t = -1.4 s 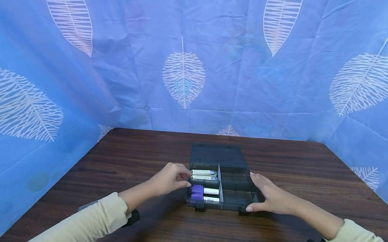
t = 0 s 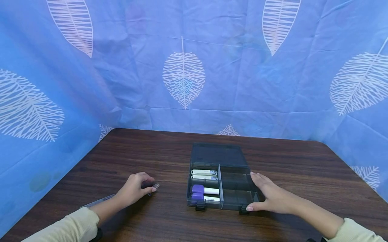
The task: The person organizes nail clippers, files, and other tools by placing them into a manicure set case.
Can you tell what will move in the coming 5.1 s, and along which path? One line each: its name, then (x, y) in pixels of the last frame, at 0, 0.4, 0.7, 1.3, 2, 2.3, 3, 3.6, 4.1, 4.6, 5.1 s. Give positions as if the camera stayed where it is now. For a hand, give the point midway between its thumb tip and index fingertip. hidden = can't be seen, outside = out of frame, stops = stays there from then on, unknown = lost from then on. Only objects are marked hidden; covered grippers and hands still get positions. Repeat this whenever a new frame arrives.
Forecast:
small clear plastic nail tip: (156, 186) (156, 186) (156, 186) (158, 185) (169, 178) (176, 178) (198, 181) (224, 187) (243, 195) (245, 202) (243, 203)
left hand: (159, 186) (159, 189) (159, 189) (161, 187) (172, 180) (178, 180) (199, 184) (227, 189) (245, 196) (249, 200) (249, 194)

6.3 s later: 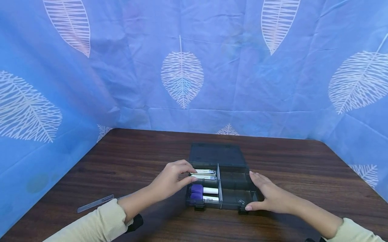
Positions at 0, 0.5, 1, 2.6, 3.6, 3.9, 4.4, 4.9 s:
small clear plastic nail tip: (148, 193) (148, 193) (148, 193) (151, 190) (178, 183) (187, 182) (201, 186) (221, 191)
left hand: (202, 178) (180, 178) (159, 186) (154, 190) (181, 184) (190, 184) (205, 186) (224, 191)

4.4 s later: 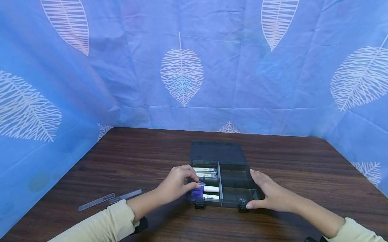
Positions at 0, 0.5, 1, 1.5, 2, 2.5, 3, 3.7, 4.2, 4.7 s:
small clear plastic nail tip: (201, 184) (221, 189) (235, 195) (232, 197) stops
left hand: (205, 185) (224, 190) (238, 195) (238, 199) (239, 188) (227, 177) (211, 177) (185, 180) (164, 179) (136, 187)

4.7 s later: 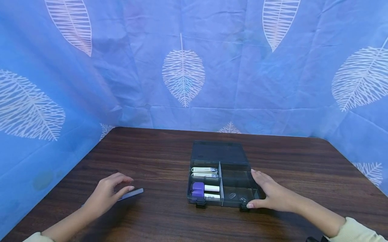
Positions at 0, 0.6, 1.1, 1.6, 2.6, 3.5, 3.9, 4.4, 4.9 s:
translucent glass nail file: (129, 195) (129, 195) (129, 195) (128, 195) (130, 196) (138, 186) (146, 184) (158, 178) (178, 174)
left hand: (138, 186) (119, 202) (119, 203) (119, 203) (122, 200) (129, 191) (139, 187) (150, 181) (170, 177)

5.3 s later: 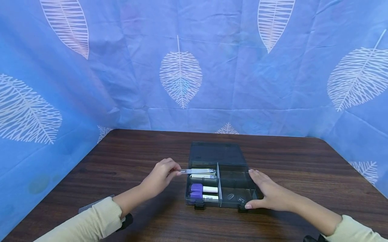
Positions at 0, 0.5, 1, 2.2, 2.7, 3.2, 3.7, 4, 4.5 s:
translucent glass nail file: (194, 171) (208, 166) (217, 166) (234, 174) stops
left hand: (185, 173) (200, 168) (211, 166) (229, 172) (230, 174) (234, 168) (230, 162) (222, 164) (207, 162)

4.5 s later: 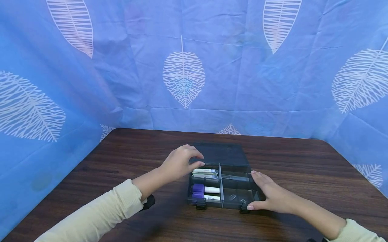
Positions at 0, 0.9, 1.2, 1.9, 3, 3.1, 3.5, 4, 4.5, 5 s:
translucent glass nail file: (99, 203) (99, 203) (99, 203) (99, 203) (98, 203) (98, 203) (99, 203) (103, 200) (108, 196) (123, 191)
left hand: (209, 163) (173, 164) (162, 166) (130, 178) (95, 208) (94, 208) (92, 208) (95, 204) (100, 199) (116, 194)

